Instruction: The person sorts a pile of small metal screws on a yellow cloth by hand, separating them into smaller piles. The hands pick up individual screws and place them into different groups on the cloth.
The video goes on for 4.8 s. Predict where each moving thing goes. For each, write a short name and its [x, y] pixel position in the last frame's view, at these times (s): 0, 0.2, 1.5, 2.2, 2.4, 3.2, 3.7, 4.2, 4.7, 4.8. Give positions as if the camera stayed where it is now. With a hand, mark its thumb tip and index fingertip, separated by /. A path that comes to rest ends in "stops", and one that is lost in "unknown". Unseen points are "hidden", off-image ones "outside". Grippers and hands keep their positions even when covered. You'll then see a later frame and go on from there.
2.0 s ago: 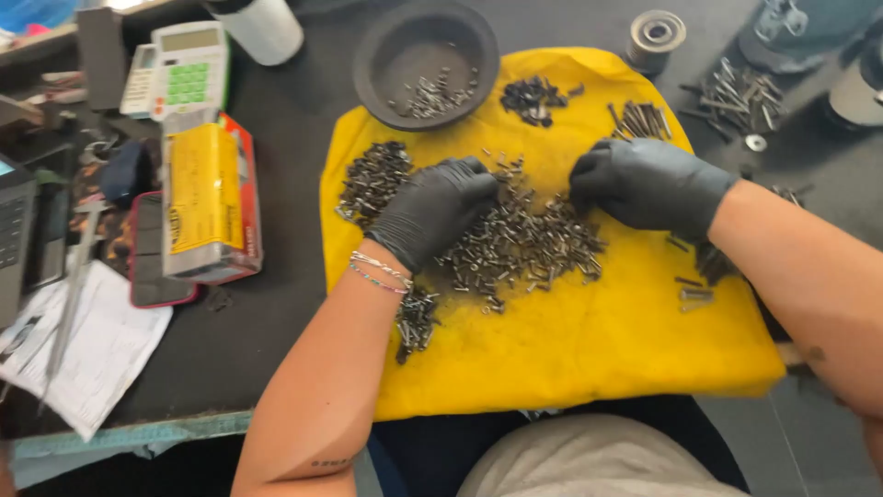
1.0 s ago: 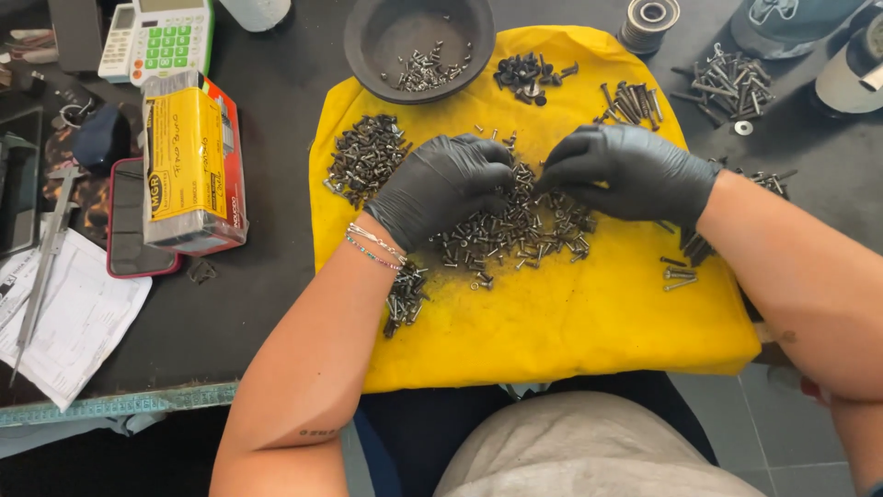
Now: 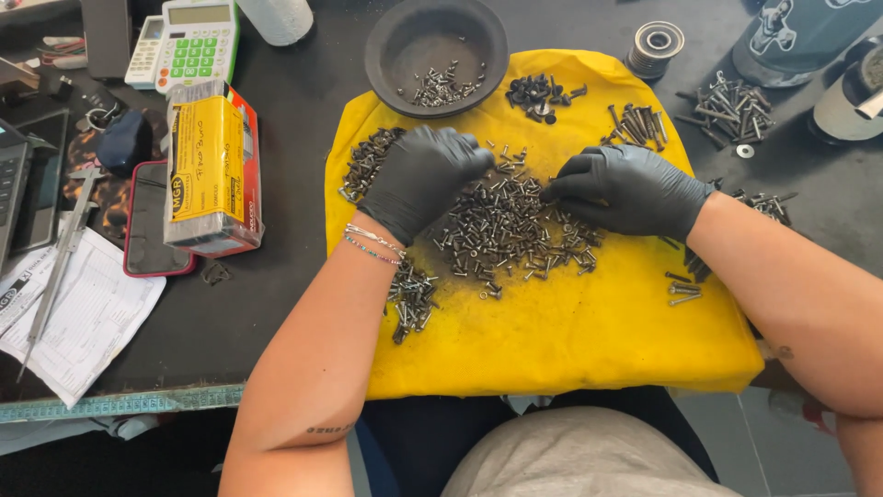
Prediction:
small metal screw: hidden hidden hidden hidden hidden hidden [535, 197] [551, 181] [548, 189] [546, 190]
left hand: [477, 177]/[471, 171] [453, 168]/[445, 163] [506, 190]/[503, 185] [506, 210]/[505, 202] [501, 211]/[499, 201] [521, 204]/[518, 200] [528, 200]/[522, 197] [531, 178]/[538, 178] [542, 186]/[540, 181] [543, 186]/[539, 183]
right hand: [564, 208]/[550, 196] [563, 208]/[549, 196] [539, 243]/[530, 227] [551, 211]/[538, 207] [555, 215]/[540, 208] [547, 219]/[540, 209] [551, 211]/[544, 191] [553, 198]/[546, 182] [550, 203]/[543, 191] [551, 202]/[547, 190]

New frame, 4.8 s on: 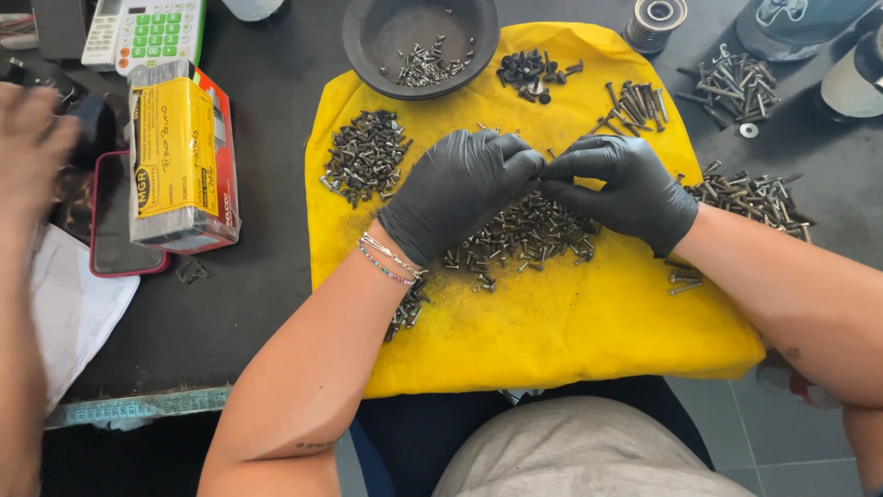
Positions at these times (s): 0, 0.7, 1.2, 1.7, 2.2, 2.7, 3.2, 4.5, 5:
left hand: [537, 173]/[532, 170] [509, 198]/[495, 185] [519, 197]/[509, 192] [501, 173]/[497, 165] [498, 183]/[502, 180] [467, 166]/[482, 179] [468, 164]/[475, 176] [466, 152]/[469, 158] [478, 196]/[475, 169]
right hand: [545, 189]/[540, 176] [535, 207]/[535, 188] [549, 193]/[543, 170] [543, 206]/[533, 194] [537, 212]/[524, 187] [534, 238]/[530, 202] [538, 241]/[514, 184] [537, 239]/[523, 200] [538, 240]/[521, 199]

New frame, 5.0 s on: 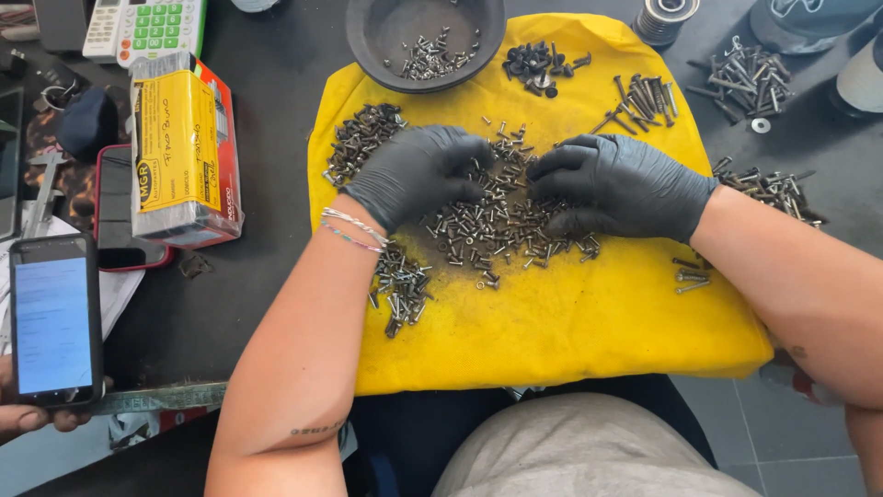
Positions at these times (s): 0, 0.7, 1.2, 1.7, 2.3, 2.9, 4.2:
left hand: [486, 192]/[483, 165] [534, 206]/[538, 192] [528, 188]/[524, 178] [527, 203]/[521, 193] [519, 187]/[512, 185] [504, 193]/[497, 176] [483, 179]/[484, 157]
right hand: [546, 238]/[530, 196] [580, 181]/[577, 184] [574, 190]/[576, 192] [573, 192]/[571, 190] [572, 193]/[573, 192] [572, 192]/[571, 191] [548, 210]/[541, 194]

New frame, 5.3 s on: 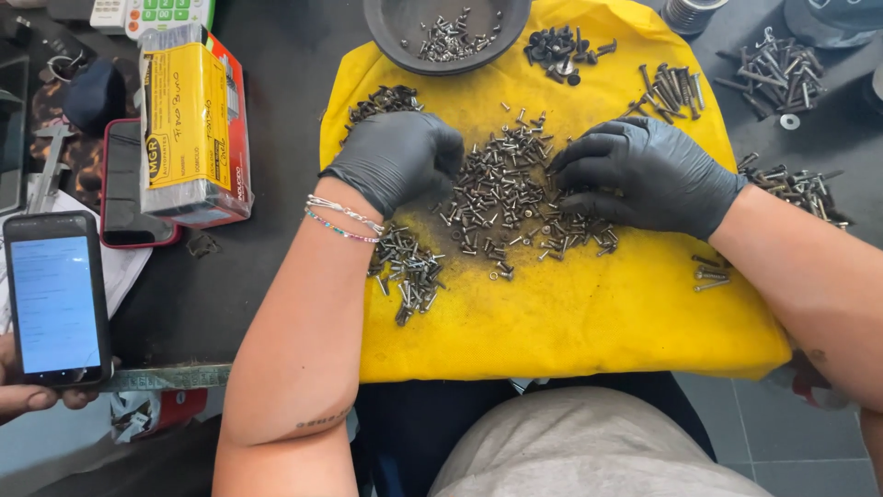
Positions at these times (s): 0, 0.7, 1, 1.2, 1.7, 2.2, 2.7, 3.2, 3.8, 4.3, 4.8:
left hand: [437, 188]/[452, 176] [458, 161]/[461, 156] [456, 162]/[463, 157] [458, 163]/[464, 158] [451, 170]/[459, 161] [515, 186]/[513, 173] [565, 223]/[572, 206] [568, 225]/[571, 201] [538, 193]/[533, 189] [553, 197]/[539, 191] [543, 190]/[539, 189]
right hand: [561, 209]/[554, 185] [563, 209]/[563, 187] [562, 208]/[564, 187] [561, 209]/[562, 187] [563, 209]/[561, 184] [598, 187]/[605, 180] [610, 188]/[597, 171] [586, 215]/[587, 191] [634, 212]/[616, 200] [605, 204]/[586, 193] [582, 225]/[575, 215]

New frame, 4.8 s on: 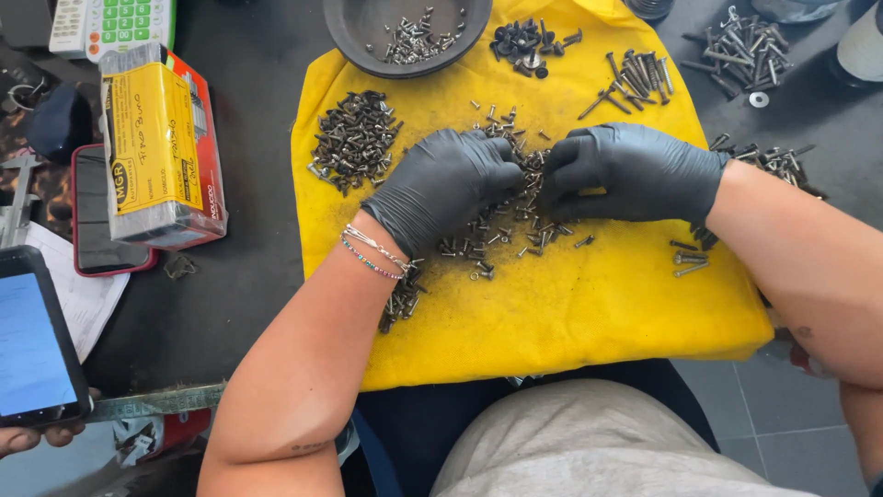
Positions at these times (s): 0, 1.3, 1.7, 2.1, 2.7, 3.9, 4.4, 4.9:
left hand: [517, 187]/[512, 186] [503, 203]/[513, 184] [496, 198]/[517, 185] [487, 202]/[518, 182] [487, 179]/[495, 178] [478, 174]/[471, 165] [482, 158]/[481, 158] [495, 163]/[482, 155]
right hand: [557, 220]/[549, 210] [560, 214]/[548, 205] [559, 214]/[550, 205] [559, 214]/[554, 206] [555, 219]/[550, 207] [545, 227]/[533, 186] stops

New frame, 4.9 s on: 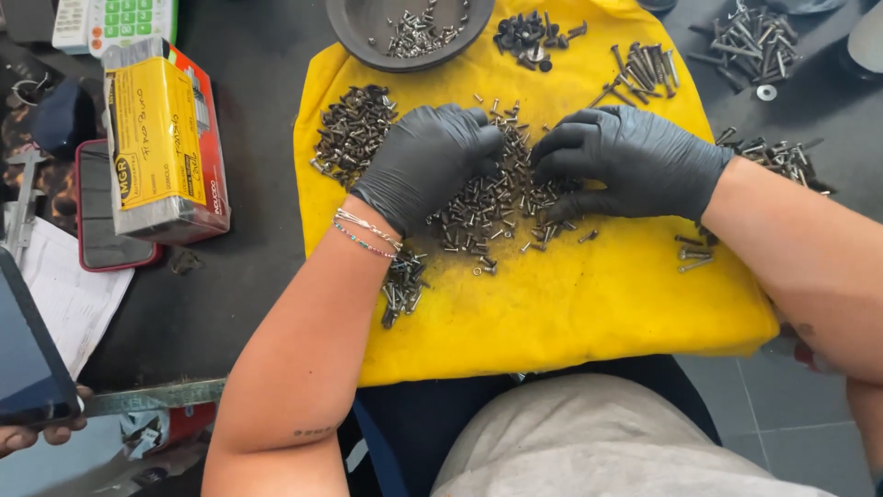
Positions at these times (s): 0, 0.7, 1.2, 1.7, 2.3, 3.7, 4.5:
small silver screws: hidden [482, 145] [469, 133] [395, 51] [394, 46] [408, 46] hidden
left hand: [498, 158]/[485, 150] [494, 144]/[478, 140] [471, 131]/[462, 126] [389, 65]/[390, 63] [384, 61]/[396, 44] [394, 84]/[417, 33] [465, 137]/[467, 126]

